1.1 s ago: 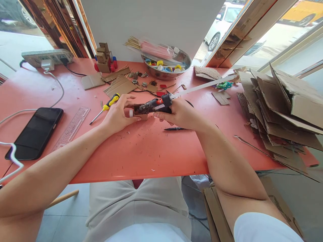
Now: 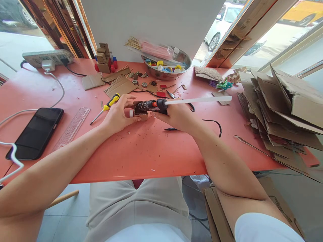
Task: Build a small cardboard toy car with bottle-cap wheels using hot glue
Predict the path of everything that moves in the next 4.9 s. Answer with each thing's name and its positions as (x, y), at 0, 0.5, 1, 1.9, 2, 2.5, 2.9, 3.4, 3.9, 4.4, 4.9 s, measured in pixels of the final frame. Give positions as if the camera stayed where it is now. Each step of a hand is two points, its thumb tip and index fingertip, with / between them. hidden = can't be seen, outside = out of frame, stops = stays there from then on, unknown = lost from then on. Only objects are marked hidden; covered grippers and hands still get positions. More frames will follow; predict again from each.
black hot glue gun: (153, 106) (151, 111) (171, 111) (202, 109) stops
left hand: (139, 119)/(133, 99) (140, 118)/(135, 99) (140, 119)/(136, 100) (139, 119)/(135, 102) (139, 119)/(135, 102) (142, 119)/(138, 103) (143, 119)/(136, 106) (137, 115)/(137, 113) (133, 113)/(134, 118) (134, 113)/(133, 117) (129, 115)/(134, 117)

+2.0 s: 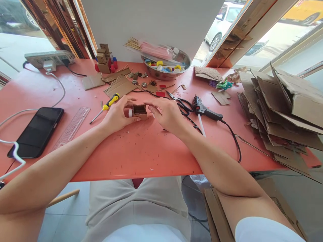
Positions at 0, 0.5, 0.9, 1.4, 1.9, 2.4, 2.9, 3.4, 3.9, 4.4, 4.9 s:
left hand: (139, 119)/(134, 101) (141, 119)/(137, 103) (142, 118)/(136, 106) (137, 115)/(136, 113) (132, 113)/(133, 118) (133, 113)/(132, 117) (129, 115)/(133, 117) (127, 117)/(135, 118) (125, 115)/(134, 118) stops
right hand: (147, 106)/(138, 104) (148, 110)/(134, 111) (147, 111)/(135, 113) (146, 114)/(135, 114) (144, 114)/(135, 114) (143, 114)/(135, 114) (141, 122)/(132, 109) (142, 125)/(132, 108) (140, 134)/(131, 108) (144, 123)/(143, 97) (142, 130)/(134, 107)

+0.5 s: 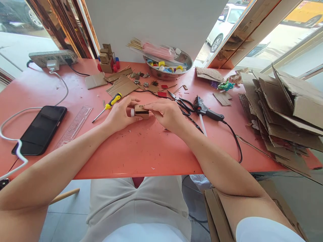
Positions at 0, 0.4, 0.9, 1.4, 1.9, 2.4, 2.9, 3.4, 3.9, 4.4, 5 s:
left hand: (143, 119)/(139, 103) (144, 118)/(138, 106) (139, 115)/(138, 113) (134, 112)/(135, 117) (135, 113)/(134, 116) (131, 115)/(135, 117) (129, 116)/(137, 117) (128, 114)/(136, 118) (126, 113)/(137, 117) (127, 112)/(136, 117) (130, 113)/(139, 116)
right hand: (150, 109)/(136, 110) (149, 111)/(137, 113) (148, 114)/(137, 113) (146, 114)/(137, 114) (145, 114)/(137, 113) (143, 121)/(134, 109) (144, 125)/(134, 108) (141, 133)/(133, 107) (146, 122)/(145, 97) (144, 129)/(136, 107) (141, 131)/(134, 107)

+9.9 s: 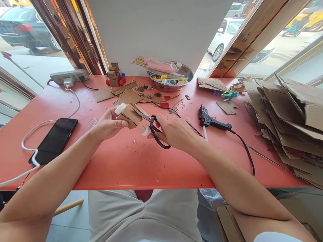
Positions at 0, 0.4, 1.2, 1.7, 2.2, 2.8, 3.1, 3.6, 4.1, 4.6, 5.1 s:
small cardboard toy car with white bottle-cap wheels: (130, 117) (129, 117) (133, 121) (134, 121) (130, 113) (129, 110) (131, 111) (132, 111) (143, 118) stops
black-handled scissors: (153, 124) (152, 124) (152, 125) (153, 124) (183, 101) (172, 114) (170, 113) (169, 113) (175, 117) stops
left hand: (132, 123)/(134, 118) (131, 123)/(135, 117) (134, 129)/(137, 121) (134, 129)/(137, 120) (126, 114)/(133, 108) (132, 114)/(130, 110) (135, 114)/(137, 105) (134, 118)/(129, 107) (146, 128)/(138, 121) (137, 123)/(141, 108) (132, 126)/(134, 114)
right hand: (149, 131)/(155, 126) (149, 127)/(155, 125) (149, 128)/(155, 126) (149, 127)/(153, 127) (170, 103)/(177, 104) (174, 117)/(178, 112) (172, 115)/(177, 112) (169, 115)/(168, 110) (141, 126)/(142, 116) (149, 126)/(144, 114) (151, 123)/(148, 115)

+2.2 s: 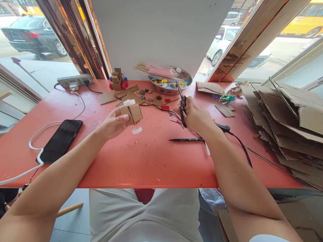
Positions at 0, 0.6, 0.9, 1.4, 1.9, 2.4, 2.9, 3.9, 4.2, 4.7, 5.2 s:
small cardboard toy car with white bottle-cap wheels: (133, 114) (132, 112) (133, 113) (134, 114) (144, 120) (145, 123) (143, 122) stops
black-handled scissors: (182, 104) (173, 116) (171, 115) (170, 115) (175, 118) stops
left hand: (130, 116)/(135, 110) (135, 116)/(132, 112) (137, 116)/(139, 107) (136, 120)/(131, 110) (147, 130)/(140, 123) (139, 124)/(143, 110) (134, 127)/(136, 116) (139, 123)/(141, 114) (138, 122)/(140, 113) (137, 123)/(139, 112) (121, 102)/(120, 111)
right hand: (170, 106)/(177, 107) (174, 119)/(178, 115) (172, 118)/(177, 114) (169, 117)/(169, 113) (143, 128)/(143, 118) (150, 128)/(145, 117) (152, 125)/(150, 117) (149, 126)/(148, 116) (150, 125)/(148, 115) (149, 126)/(148, 116) (163, 108)/(164, 113)

